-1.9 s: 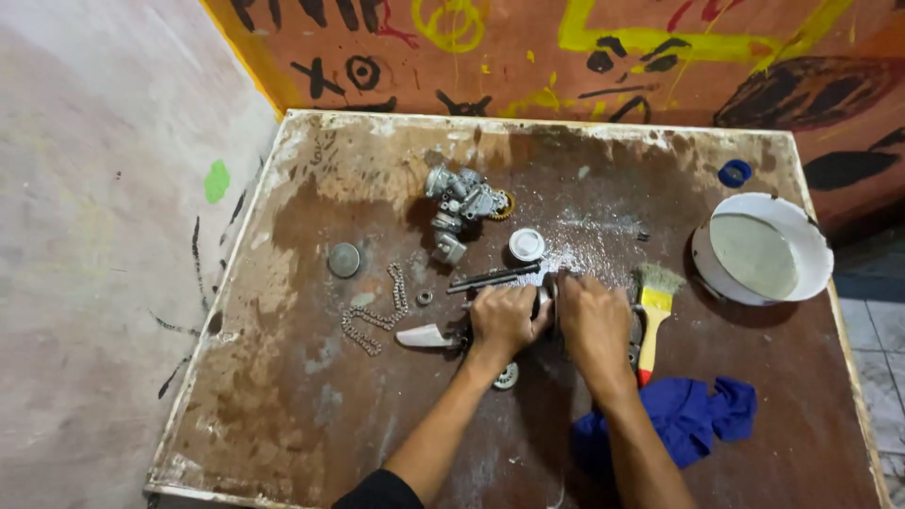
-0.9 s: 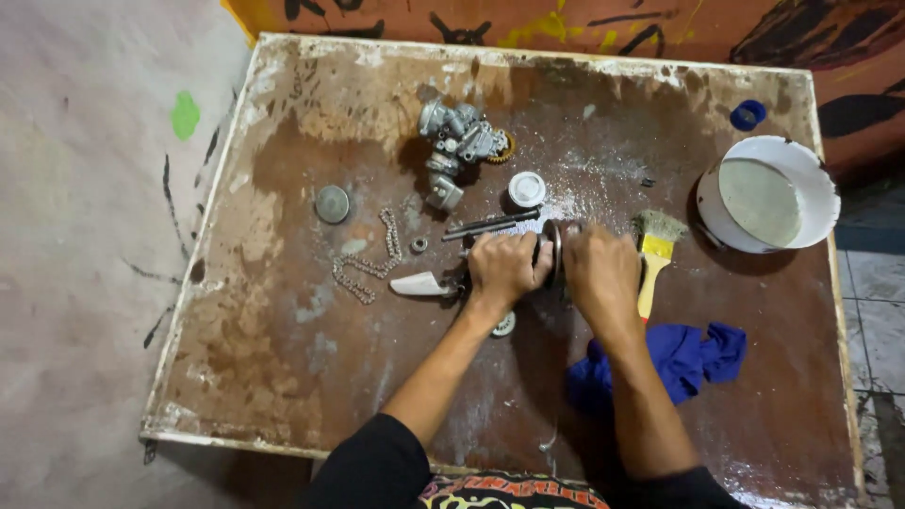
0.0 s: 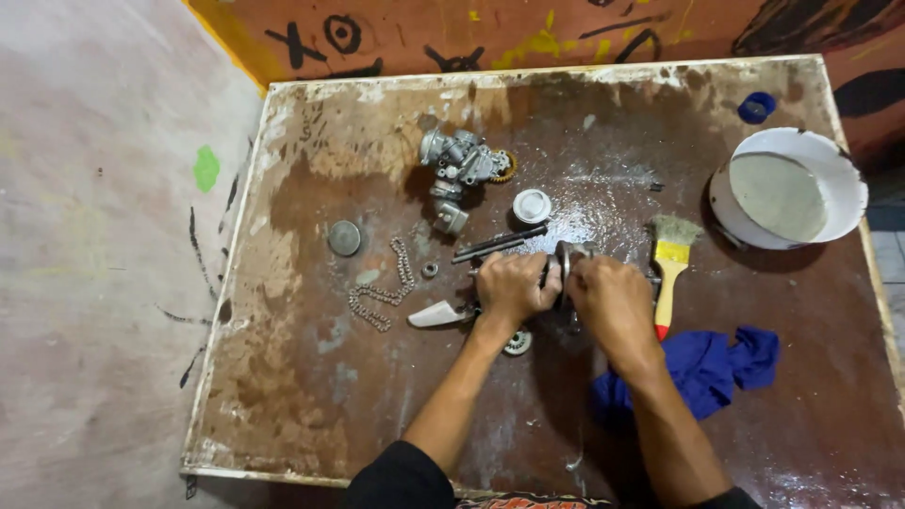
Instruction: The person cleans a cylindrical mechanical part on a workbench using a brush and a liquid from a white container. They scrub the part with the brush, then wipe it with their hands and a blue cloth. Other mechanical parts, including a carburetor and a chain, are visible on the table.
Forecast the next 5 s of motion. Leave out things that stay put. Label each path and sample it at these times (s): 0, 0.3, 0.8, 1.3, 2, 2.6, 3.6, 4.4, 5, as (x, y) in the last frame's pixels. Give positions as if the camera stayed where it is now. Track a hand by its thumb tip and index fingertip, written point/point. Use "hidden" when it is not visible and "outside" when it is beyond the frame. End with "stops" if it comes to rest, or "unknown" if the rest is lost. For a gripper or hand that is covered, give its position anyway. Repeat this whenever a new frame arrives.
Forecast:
small reddish-brown sandpaper piece: hidden hidden (575, 232) hidden hidden hidden (591, 249) (575, 292) (570, 260)
left hand: (555, 264)/(538, 269) (555, 262)/(538, 264) (559, 259)/(540, 270) (551, 253)/(531, 279) (555, 261)/(533, 281) (556, 259)/(541, 272) (550, 263)/(535, 285) stops
right hand: (572, 277)/(585, 283) (569, 277)/(577, 278) (578, 247)/(585, 254) (580, 272)/(583, 277) (590, 302)/(588, 297) (590, 262)/(589, 252) (592, 271)/(596, 261) (597, 327)/(595, 295) (575, 310)/(572, 290)

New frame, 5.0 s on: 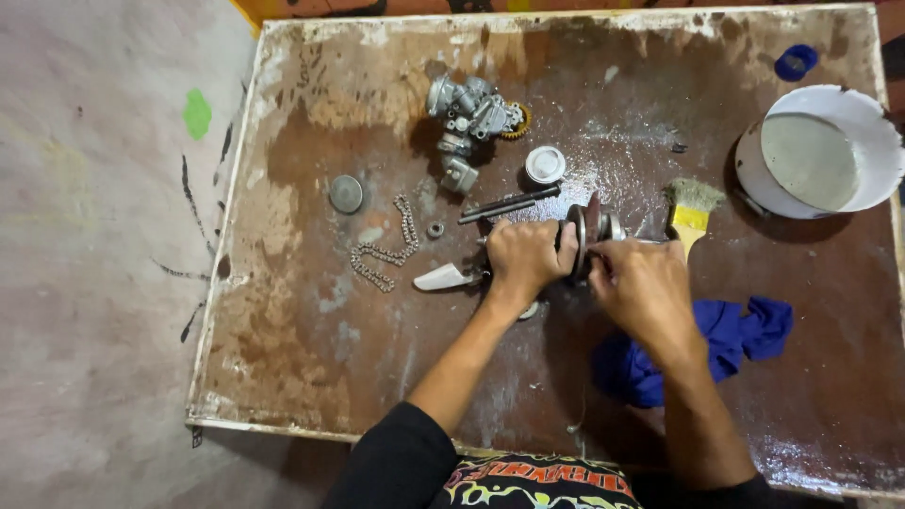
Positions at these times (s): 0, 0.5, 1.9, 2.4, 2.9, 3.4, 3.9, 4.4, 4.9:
right hand: (595, 269)/(592, 248) (591, 230)/(577, 192) (593, 212)/(600, 219) (583, 220)/(585, 208) (579, 204)/(581, 201) (576, 234)/(579, 201) (600, 228)/(585, 195) (595, 222)/(584, 194) (601, 252)/(593, 203)

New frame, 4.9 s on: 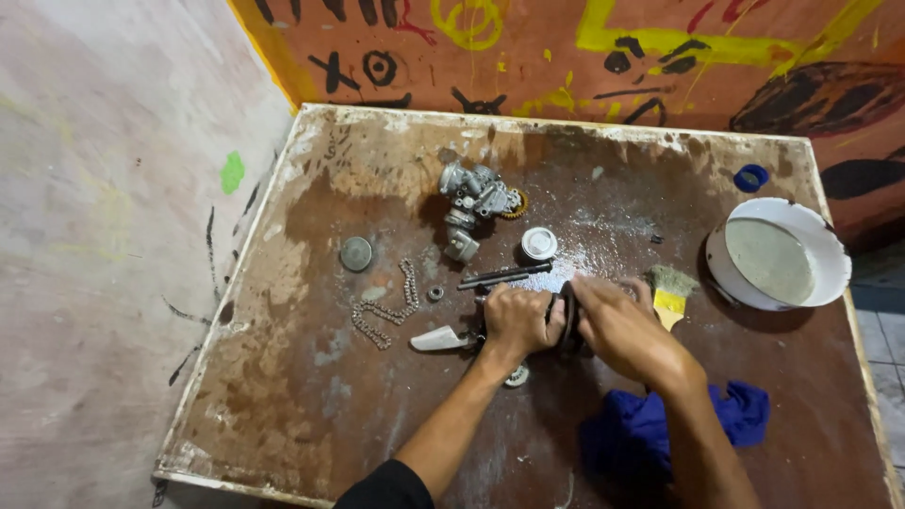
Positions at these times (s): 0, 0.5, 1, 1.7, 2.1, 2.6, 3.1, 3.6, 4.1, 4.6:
left hand: (559, 300)/(540, 313) (557, 302)/(539, 313) (557, 299)/(538, 315) (559, 301)/(536, 316) (557, 297)/(541, 307) (557, 294)/(541, 304) (559, 296)/(542, 302) (555, 294)/(537, 310) (565, 289)/(544, 302) (563, 282)/(545, 294)
right hand: (586, 323)/(578, 279) (587, 305)/(583, 302) (590, 306)/(590, 302) (595, 304)/(586, 281) (593, 304)/(571, 258) (593, 310)/(574, 274) (586, 306)/(588, 270) (590, 309)/(590, 271) (593, 307)/(592, 266) (585, 294)/(589, 255)

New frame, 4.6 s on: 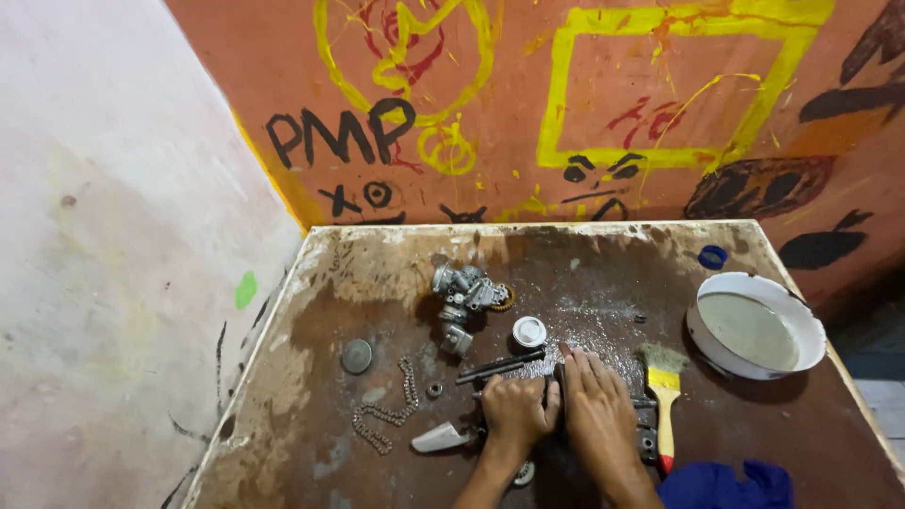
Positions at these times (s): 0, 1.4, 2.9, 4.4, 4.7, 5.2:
metal crankshaft: (564, 400) (565, 401) (571, 410) (574, 409) (576, 414) (578, 417)
left hand: (552, 381)/(537, 395) (554, 382)/(535, 401) (555, 393)/(539, 407) stops
right hand: (574, 391)/(573, 352) (579, 396)/(576, 357) (585, 396)/(576, 362) (586, 455)/(578, 435) (592, 469)/(579, 438) (594, 483)/(581, 436)

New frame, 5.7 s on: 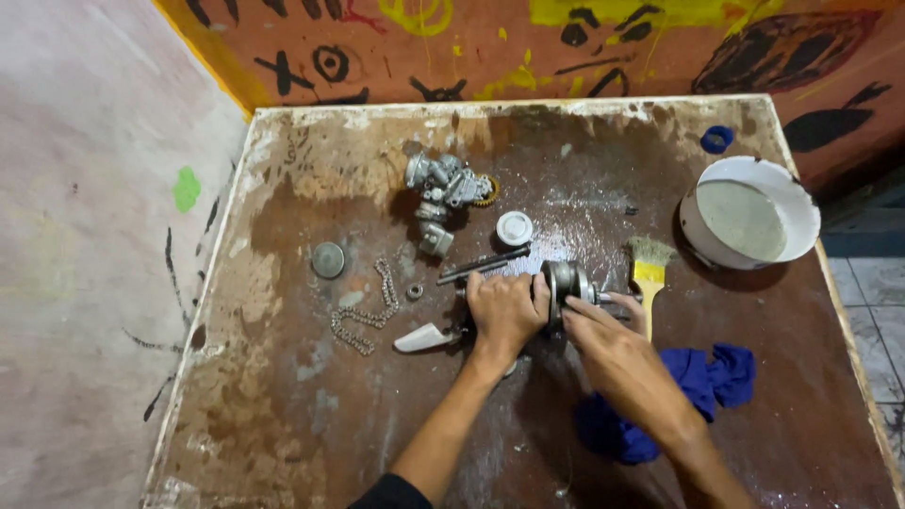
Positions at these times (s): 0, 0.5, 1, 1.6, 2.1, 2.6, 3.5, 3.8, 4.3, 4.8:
metal crankshaft: (560, 294) (554, 271) (557, 267) (553, 268) (552, 268) (556, 260) (562, 271) (562, 274) (555, 281) (556, 297)
small reddish-brown sandpaper piece: (567, 283) (566, 257) (567, 289) (585, 298) (553, 259) (569, 283) (565, 246) (560, 240) hidden hidden
left hand: (540, 275)/(525, 289) (539, 235)/(544, 220) (520, 224)/(528, 215) (545, 223)/(543, 245) (536, 233)/(541, 218) (534, 228)/(544, 227) (548, 242)/(556, 241) (553, 242)/(554, 231) (582, 303)/(529, 263) (582, 327)/(546, 259)
right hand: (584, 347)/(568, 322) (575, 306)/(568, 286) (578, 318)/(570, 296) (594, 320)/(603, 309) (559, 286)/(557, 261) (561, 287)/(568, 284) (576, 294)/(573, 252) (573, 271)/(566, 237) (597, 269)/(579, 243) (590, 284)/(558, 252)

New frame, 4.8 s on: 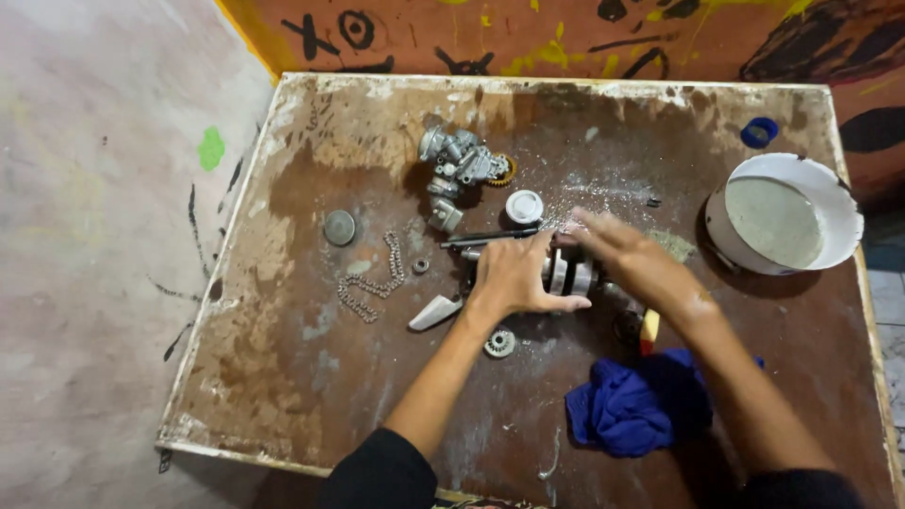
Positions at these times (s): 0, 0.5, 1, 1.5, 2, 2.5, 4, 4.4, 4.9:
metal crankshaft: (563, 274) (558, 261) (553, 266) (566, 263) (570, 260) (567, 262) (562, 258) (562, 254) (555, 257)
yellow paintbrush with red tip: (651, 322) (651, 322) (651, 322) (651, 322) (668, 303) (680, 256) (828, 185) (840, 194) (449, 290)
left hand: (585, 307)/(558, 235) (574, 296)/(538, 238) (585, 308)/(536, 241) (593, 305)/(539, 248) (594, 302)/(536, 235) (598, 304)/(541, 239) (593, 299)/(537, 240) (593, 295)/(537, 234) (588, 304)/(542, 227)
right hand: (601, 265)/(571, 228) (562, 289)/(555, 243) (554, 265)/(541, 250) (651, 240)/(656, 209) (657, 283)/(668, 279) (683, 232)/(687, 230) (864, 171)/(864, 165) (889, 184)/(883, 183) (617, 240)/(624, 220)

